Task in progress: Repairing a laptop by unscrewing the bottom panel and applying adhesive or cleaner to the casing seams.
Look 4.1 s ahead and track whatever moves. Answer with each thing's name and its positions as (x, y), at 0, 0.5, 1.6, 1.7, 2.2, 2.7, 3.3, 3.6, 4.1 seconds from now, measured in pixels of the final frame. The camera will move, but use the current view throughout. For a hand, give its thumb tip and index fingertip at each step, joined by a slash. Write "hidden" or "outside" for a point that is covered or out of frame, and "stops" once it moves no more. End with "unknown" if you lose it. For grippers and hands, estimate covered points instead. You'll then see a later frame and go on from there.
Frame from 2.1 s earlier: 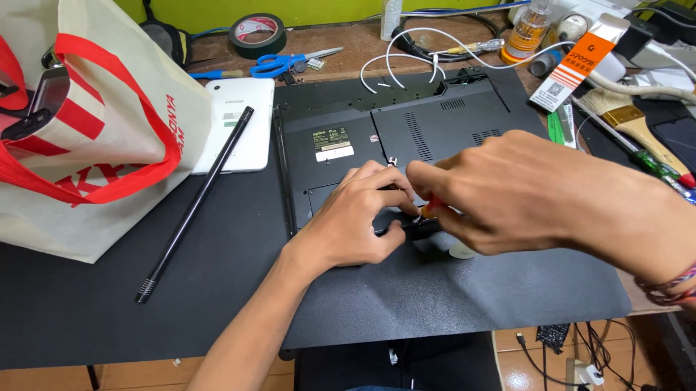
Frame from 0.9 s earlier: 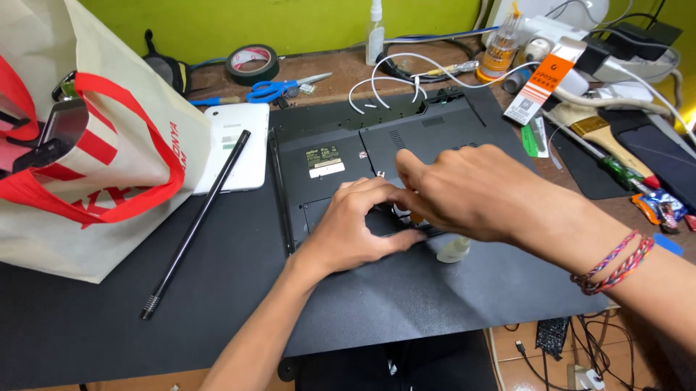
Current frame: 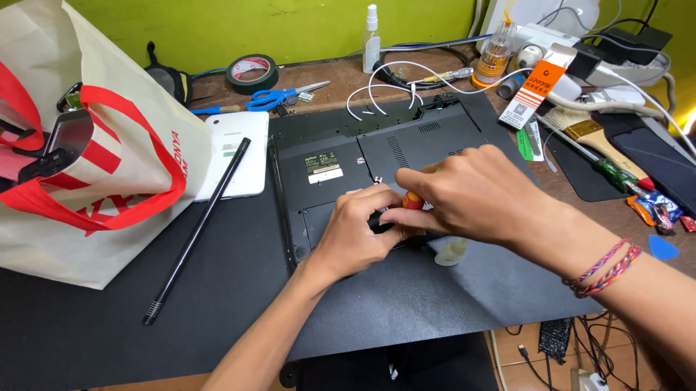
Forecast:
red and yellow screwdriver: (413, 201) (415, 194) (431, 199) (415, 196) (414, 195) (425, 191) (547, 176) (584, 161) (598, 151)
left hand: (411, 224)/(401, 218) (424, 224)/(415, 190) (414, 225)/(413, 186) (407, 223)/(410, 180) (407, 220)/(414, 188) (419, 219)/(415, 185) (416, 201)/(437, 207) (441, 195)/(466, 194) (480, 195)/(509, 192)
right hand: (390, 220)/(431, 194) (392, 208)/(439, 191) (396, 212)/(432, 197) (421, 213)/(414, 205) (424, 198)/(415, 196) (417, 202)/(434, 183) (543, 178)/(551, 164) (586, 149)/(581, 148) (601, 142)/(599, 138)

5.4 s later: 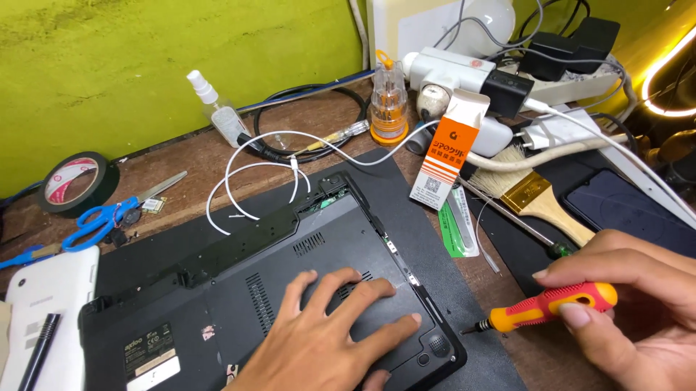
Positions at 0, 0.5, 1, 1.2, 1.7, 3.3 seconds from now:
red and yellow screwdriver: (547, 306) (525, 290) (472, 200) (437, 171) (404, 126) (435, 146)
left hand: (386, 375)/(413, 324) (372, 377)/(404, 325) (392, 348)/(427, 291) (358, 294)/(362, 197) (338, 281)/(315, 160) unknown
right hand: (561, 302)/(539, 274) (537, 276)/(524, 254) (487, 172)/(479, 164) (444, 142)/(438, 134) (409, 93)/(402, 95) (449, 131)/(442, 121)

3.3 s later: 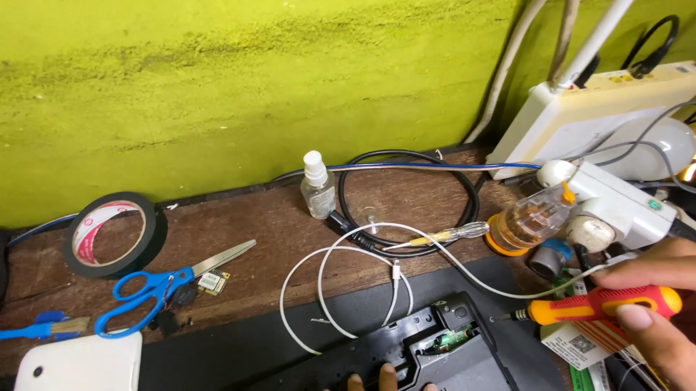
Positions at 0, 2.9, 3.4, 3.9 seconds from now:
red and yellow screwdriver: (593, 306) hidden outside outside

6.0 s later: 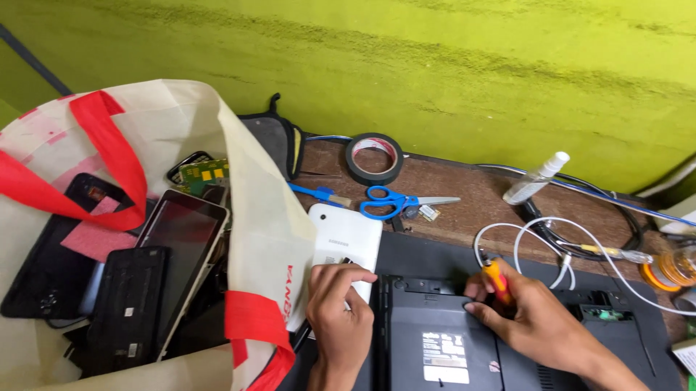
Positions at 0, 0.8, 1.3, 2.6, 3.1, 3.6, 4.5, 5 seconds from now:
red and yellow screwdriver: (496, 280) (418, 266) (458, 275) outside outside hidden hidden hidden
small white glue bottle: hidden hidden hidden outside outside outside (469, 374) (479, 368)
left hand: (338, 288)/(372, 279) (335, 286)/(360, 276) (339, 297)/(367, 287) (434, 332)/(461, 328) (386, 322)/(421, 320) (388, 355)/(398, 345) outside/(409, 347) outside/(404, 351)
right hand: (472, 306)/(471, 296) (399, 297)/(401, 273) (442, 283)/(463, 299) outside outside outside/(447, 380) (477, 378)/(459, 348) (488, 360)/(459, 343)

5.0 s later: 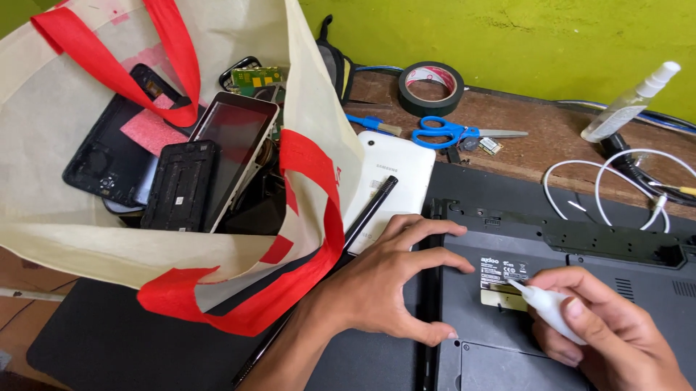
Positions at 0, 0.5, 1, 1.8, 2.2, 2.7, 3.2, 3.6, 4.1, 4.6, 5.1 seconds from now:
small white glue bottle: (555, 311) (549, 317) (545, 323) (530, 326) (541, 331) (543, 326) (551, 340) (566, 345) (561, 341) (621, 333) (653, 324)
left hand: (446, 335)/(469, 276) (446, 278)/(460, 263) (439, 263)/(451, 254) (440, 267)/(451, 256) (437, 266)/(451, 258) (438, 267)/(450, 256) (447, 281)/(449, 263) (435, 328)/(452, 265) (441, 314)/(447, 267) (440, 309)/(454, 255) (439, 311)/(457, 238)
right hand: (568, 304)/(527, 288) (550, 325)/(522, 304) (539, 317)/(512, 315) (520, 331)/(502, 325) (540, 330)/(518, 322) (549, 334)/(532, 315) (555, 345)/(540, 325) (574, 354)/(557, 328) (571, 345)/(563, 318) (663, 288)/(622, 305) outside/(662, 299)

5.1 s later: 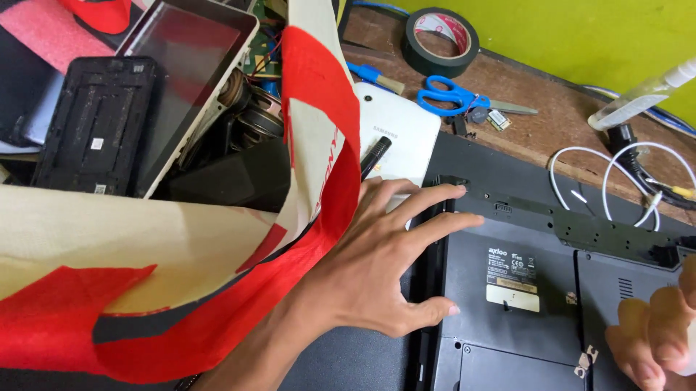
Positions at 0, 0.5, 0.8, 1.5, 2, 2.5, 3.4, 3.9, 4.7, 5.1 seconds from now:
small white glue bottle: (691, 339) outside outside outside (646, 315) (602, 338) (566, 339) (557, 340) (553, 339) (540, 341)
left hand: (449, 309)/(480, 224) (457, 292)/(468, 195) (446, 269)/(461, 197) (454, 298)/(469, 208) (456, 300)/(469, 223) (401, 226)/(443, 202) (457, 307)/(467, 215) (440, 362)/(453, 288) (437, 352)/(446, 315) (438, 355)/(458, 304)
right hand: outside outside outside outside (662, 330)/(642, 291) (611, 349)/(596, 315) (565, 354)/(549, 318) (558, 355)/(541, 320) (553, 347)/(536, 323) (533, 354)/(521, 320)

